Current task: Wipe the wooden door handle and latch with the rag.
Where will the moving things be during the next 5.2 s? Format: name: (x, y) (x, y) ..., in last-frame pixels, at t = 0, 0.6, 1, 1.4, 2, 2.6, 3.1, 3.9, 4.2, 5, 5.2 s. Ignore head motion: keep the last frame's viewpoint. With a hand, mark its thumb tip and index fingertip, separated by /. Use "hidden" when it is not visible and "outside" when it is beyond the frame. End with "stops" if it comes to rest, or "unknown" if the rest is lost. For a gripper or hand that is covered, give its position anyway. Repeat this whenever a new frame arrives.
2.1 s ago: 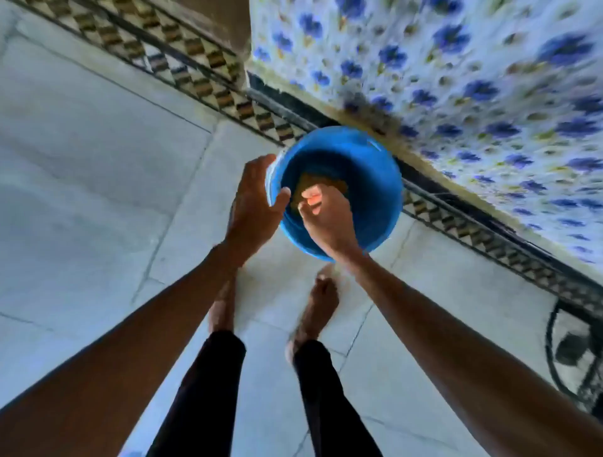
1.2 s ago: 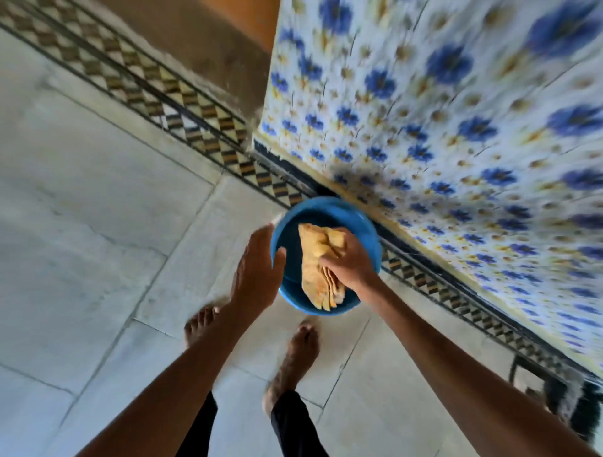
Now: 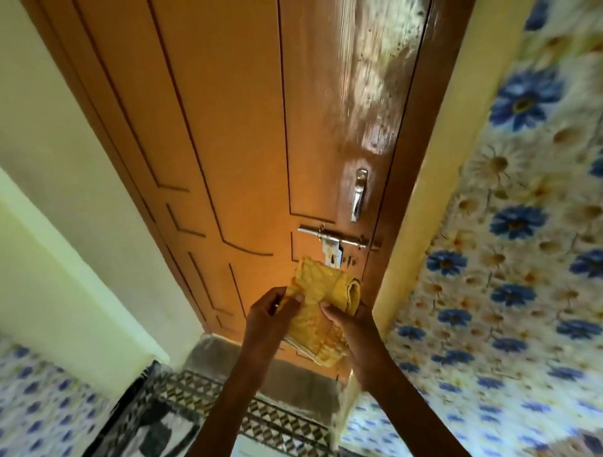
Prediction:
yellow rag: (320, 309) (366, 218) (353, 195) (351, 192) (350, 187) (355, 225) (373, 213) (371, 227) (367, 232) (367, 216) (372, 207)
left hand: (299, 297)/(303, 296) (320, 188)/(328, 176) (328, 187)/(333, 154) stops
right hand: (320, 303)/(323, 292) (370, 215)/(381, 208) (342, 210)/(352, 183) (342, 197)/(351, 182) (342, 199)/(342, 178) (361, 216)/(367, 208) (377, 202)/(375, 193) (377, 210)/(378, 206) (373, 216)/(375, 215) (363, 203)/(359, 195) (374, 187)/(373, 180)

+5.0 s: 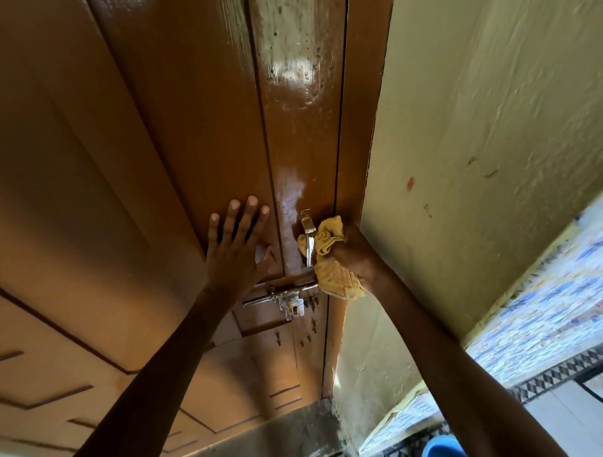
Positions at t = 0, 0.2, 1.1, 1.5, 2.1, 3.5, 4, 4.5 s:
yellow rag: (332, 257) (334, 246) (328, 246) (307, 261) (308, 283) (309, 300) (324, 233) (327, 239)
right hand: (322, 245)/(315, 240) (329, 225)/(323, 217) (325, 230)/(321, 219) (307, 276)/(302, 246) (301, 291)/(312, 269) (321, 281)/(317, 281) (350, 277)/(308, 247) (338, 289)/(303, 266)

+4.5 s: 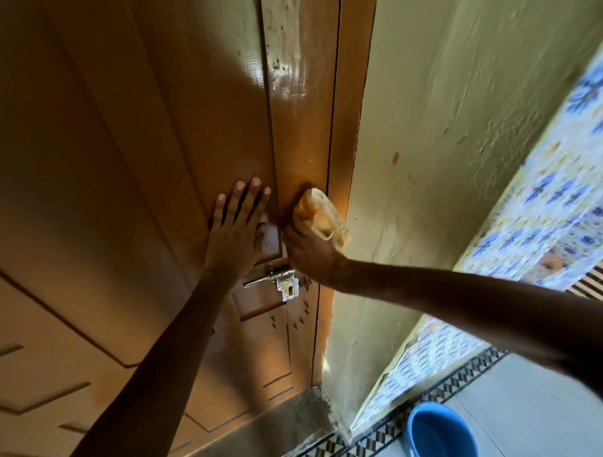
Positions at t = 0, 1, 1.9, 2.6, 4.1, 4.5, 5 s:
yellow rag: (320, 218) (328, 275) (302, 270) (292, 278) (295, 282) (276, 289) (251, 290)
left hand: (264, 220)/(261, 185) (265, 264)/(267, 249) (229, 284)/(237, 248) stops
right hand: (333, 262)/(300, 245) (330, 288)/(332, 262) (302, 275)/(308, 256) (289, 288)/(292, 269) (300, 292)/(300, 274) (274, 297)/(277, 278) (250, 314)/(253, 281)

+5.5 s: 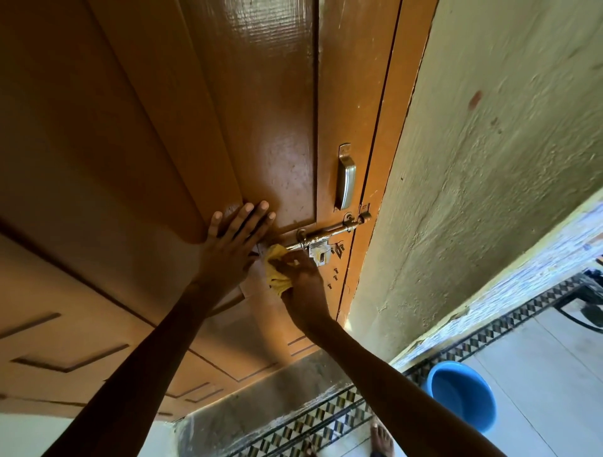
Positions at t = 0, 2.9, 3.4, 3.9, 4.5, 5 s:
yellow rag: (277, 269) hidden hidden (317, 280) (355, 291) (334, 248)
metal door latch hasp: (319, 251) (319, 251) (319, 251) (319, 251) (319, 251) (335, 277)

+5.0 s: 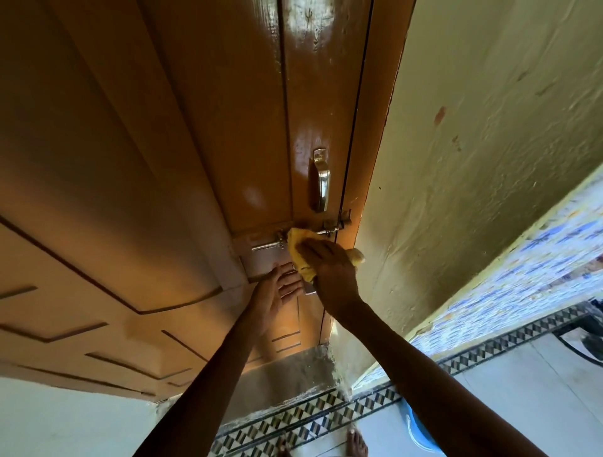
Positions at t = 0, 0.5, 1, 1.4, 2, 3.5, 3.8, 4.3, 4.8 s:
yellow rag: (307, 251) (304, 247) (339, 284) (324, 267) (317, 271) (330, 303) (355, 301) (306, 255) (319, 301)
left hand: (279, 267)/(292, 270) (260, 263)/(298, 271) (303, 281)/(303, 274) (306, 277)/(293, 275) (308, 272)/(275, 268) (305, 275)/(298, 256) (304, 277)/(299, 260) (284, 255)/(297, 256) (290, 261)/(296, 258)
right hand: (308, 273)/(301, 246) (309, 271)/(299, 243) (348, 258)/(342, 265) (317, 253)/(311, 250) (314, 246)/(303, 250) (333, 273)/(320, 276) (351, 269)/(352, 280) (303, 274)/(294, 253) (315, 303)/(306, 297)

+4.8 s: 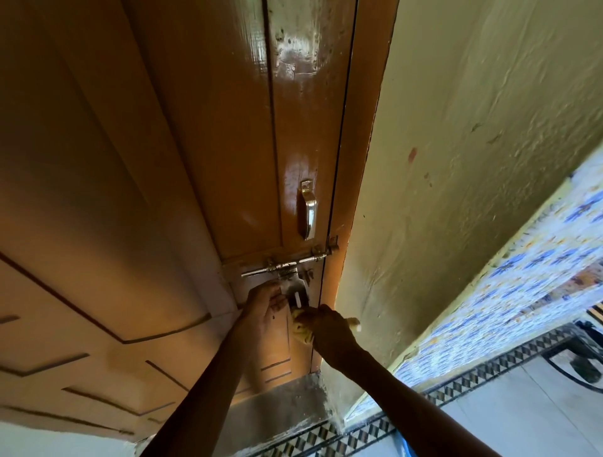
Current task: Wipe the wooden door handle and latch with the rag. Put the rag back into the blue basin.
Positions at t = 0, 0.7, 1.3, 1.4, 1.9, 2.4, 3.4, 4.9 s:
yellow rag: (308, 327) (296, 273) (290, 282) (290, 279) (281, 287) (276, 291) (286, 281) outside
metal door latch hasp: (296, 293) hidden hidden hidden hidden hidden hidden (317, 286)
left hand: (279, 286)/(285, 284) (242, 262)/(238, 230) (243, 276)/(244, 234) (243, 275)/(244, 234) (243, 274)/(245, 234) (244, 275)/(245, 234) (245, 277)/(244, 234) outside
right hand: (304, 329)/(295, 323) (291, 269)/(295, 261) (285, 275)/(291, 268) (286, 271)/(293, 262) (299, 266)/(303, 273) (289, 270)/(292, 274) (277, 273)/(281, 263) outside

